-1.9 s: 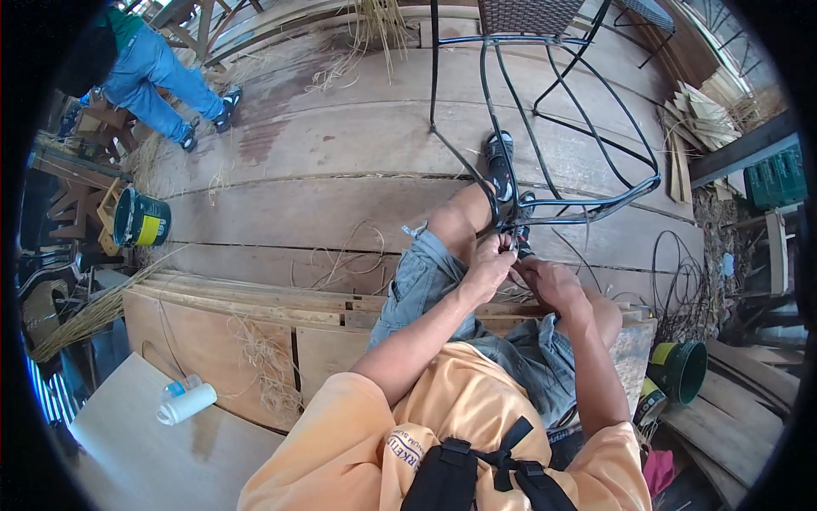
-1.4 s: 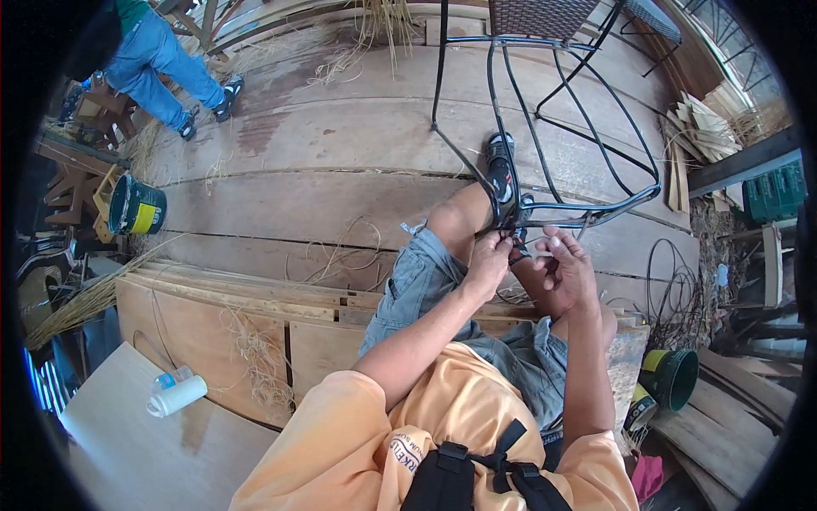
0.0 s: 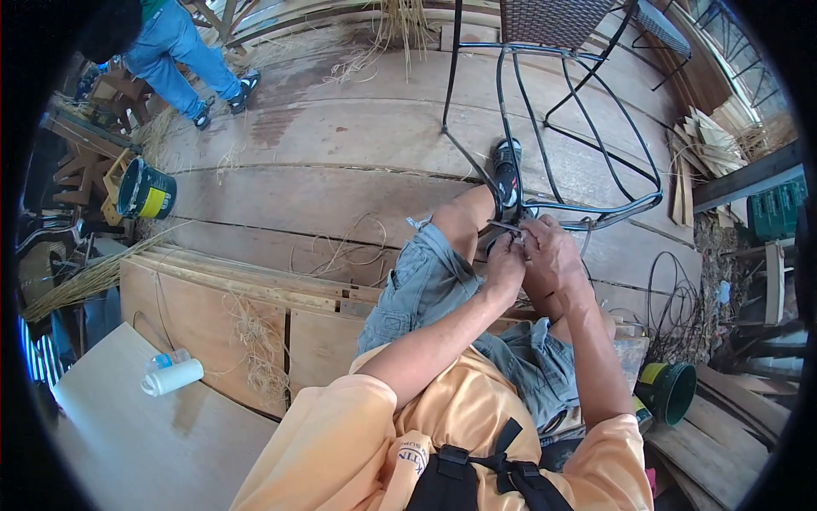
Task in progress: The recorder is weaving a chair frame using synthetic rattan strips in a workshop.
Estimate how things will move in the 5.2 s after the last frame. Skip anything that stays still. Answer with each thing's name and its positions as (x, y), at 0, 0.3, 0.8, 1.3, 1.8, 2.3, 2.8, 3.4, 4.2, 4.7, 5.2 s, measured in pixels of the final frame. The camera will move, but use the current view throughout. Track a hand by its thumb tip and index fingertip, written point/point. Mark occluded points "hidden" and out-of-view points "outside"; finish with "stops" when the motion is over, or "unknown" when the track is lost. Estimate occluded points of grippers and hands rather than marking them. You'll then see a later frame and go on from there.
long brown synthetic rattan strip: (521, 231) (528, 226) (536, 242) (550, 275) (511, 266) (563, 254) (553, 270) (544, 265) (482, 258) (508, 258) (552, 294)
left hand: (518, 234)/(524, 238) (514, 240)/(518, 243) (506, 250)/(506, 246) (496, 261)/(495, 255) (495, 283)/(497, 274) (499, 290)/(500, 286) (498, 292)/(496, 291) (486, 283)/(480, 280) (490, 225)/(502, 214) (512, 209)/(514, 202) (527, 211)/(521, 202)
right hand: (529, 238)/(525, 227) (535, 237)/(531, 228) (541, 248)/(547, 236) (502, 237)/(497, 239) (518, 259)/(517, 259) (515, 260)/(513, 253) (512, 246)/(513, 240) (500, 242)/(506, 237) (496, 235)/(496, 229) (510, 237)/(501, 240) (487, 283)/(484, 286)

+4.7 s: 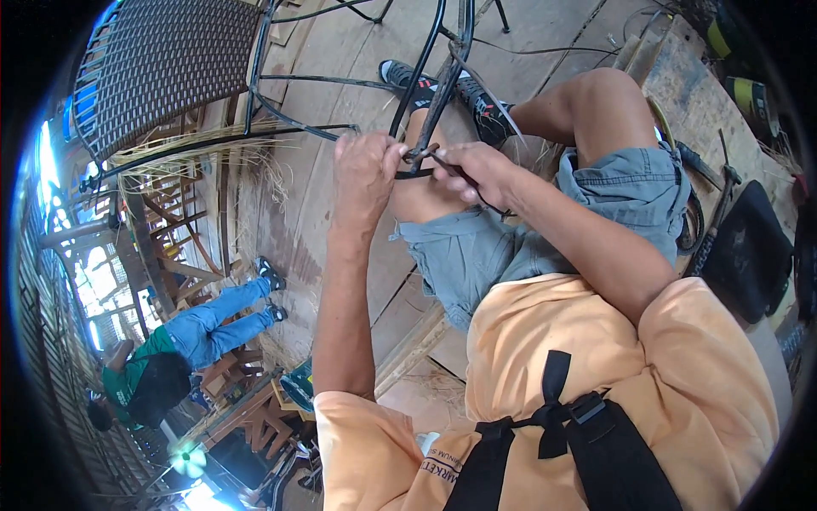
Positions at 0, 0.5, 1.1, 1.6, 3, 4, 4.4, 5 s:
long brown synthetic rattan strip: (460, 172) (526, 143) (524, 127) (516, 125) (525, 114) (520, 128) (504, 125) (496, 134)
left hand: (400, 152)/(393, 146) (405, 138)/(395, 139) (417, 130)/(411, 123) (416, 125)/(408, 126) (427, 152)/(388, 129) (404, 147)/(395, 151) (405, 142)/(394, 146) (410, 153)/(398, 154)
right hand: (440, 156)/(438, 169) (468, 218)/(474, 216) (431, 167)/(439, 175) (440, 152)/(451, 164) (451, 148)/(464, 156) (430, 171)/(438, 184) (436, 158)/(442, 167) (461, 109)/(458, 101)

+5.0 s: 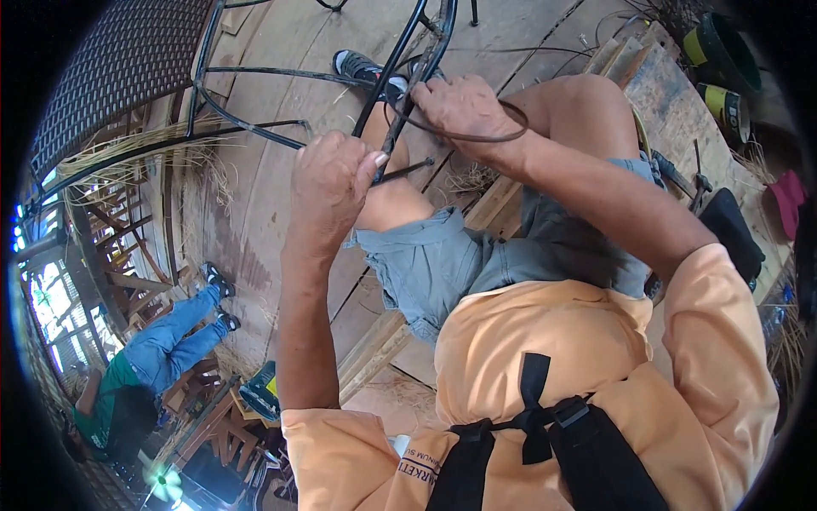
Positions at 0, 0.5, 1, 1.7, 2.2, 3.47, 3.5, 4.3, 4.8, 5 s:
long brown synthetic rattan strip: (472, 138) (476, 117) (470, 100) (425, 108) (425, 139) (435, 150) (435, 149) (424, 163) (439, 155) (482, 154)
left hand: (376, 159)/(363, 159) (312, 153)/(315, 159) (390, 106)/(403, 119) (380, 150)/(380, 155) (379, 159)/(374, 160) (418, 203)/(413, 191) (423, 198)/(416, 186) (435, 187)/(427, 167) (446, 184)/(438, 168) (447, 175)/(451, 152)
right hand: (433, 108)/(430, 98) (432, 94)/(434, 94) (436, 99)/(443, 94) (421, 150)/(407, 135) (393, 172)/(383, 175) (483, 215)/(485, 213) (487, 216)/(488, 213) (442, 157)/(438, 142) (458, 164)/(458, 149) (532, 219)/(542, 209)

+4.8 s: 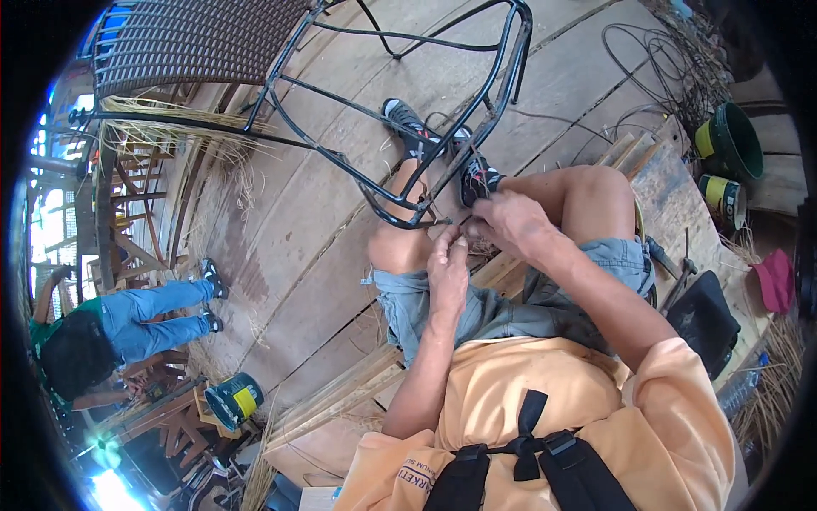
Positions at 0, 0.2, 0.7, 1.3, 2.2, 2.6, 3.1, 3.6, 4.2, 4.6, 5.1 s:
long brown synthetic rattan strip: (465, 215) (503, 220) (545, 184) (561, 194) (536, 182) (519, 183) (462, 165) (449, 147) (430, 159) (419, 148) (435, 108)
left hand: (465, 241)/(460, 227) (472, 232)/(478, 214) (555, 266)/(561, 258) (556, 317)/(563, 310) (552, 255)/(554, 242) (498, 238)/(501, 228) (471, 232)/(480, 211) (453, 195)/(462, 179) (423, 201)/(432, 200) (420, 181)/(427, 178) (439, 153)/(435, 145)
right hand: (480, 226)/(482, 213) (534, 282)/(543, 275) (603, 191)/(597, 173) (534, 149)/(527, 159) (559, 190)/(544, 199) (541, 119)/(535, 115) (490, 137)/(455, 129) (444, 195)/(425, 180) (460, 131)/(421, 144) (457, 130)/(424, 135) (499, 135)/(497, 126)

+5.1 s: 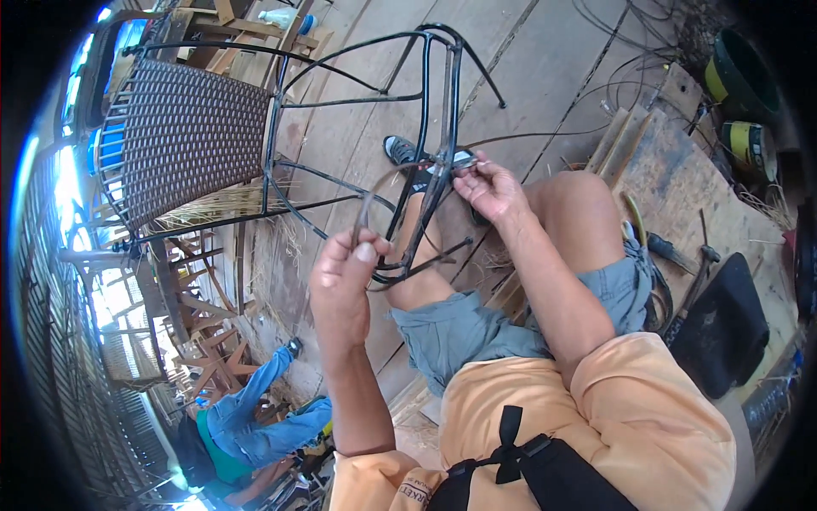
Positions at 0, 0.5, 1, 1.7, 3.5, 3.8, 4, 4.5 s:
long brown synthetic rattan strip: (389, 176) (596, 173) (598, 211) (506, 161) (620, 116) (561, 126) (570, 140) (547, 164)
left hand: (368, 248)/(369, 237) (467, 232)/(446, 191) (516, 170)/(519, 181) (656, 285)/(656, 273) (529, 112)/(538, 122) (718, 274)/(719, 260) (689, 278)/(690, 267) (726, 304)/(724, 300)
right hand: (478, 163)/(476, 153) (759, 142)/(738, 103) (761, 219)/(753, 190) (505, 157)/(513, 160) unknown

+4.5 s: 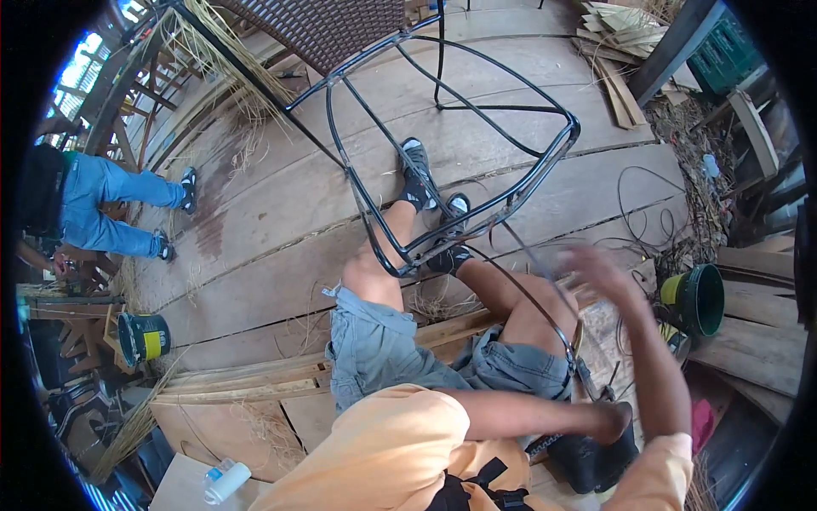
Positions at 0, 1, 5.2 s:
long brown synthetic rattan strip: (543, 266) (598, 265) (525, 251)
left hand: (609, 429)/(607, 427) (584, 254)/(581, 269) (596, 424)/(598, 423)
right hand: (581, 276)/(571, 259) (686, 329)/(686, 329) (550, 263)/(549, 251)

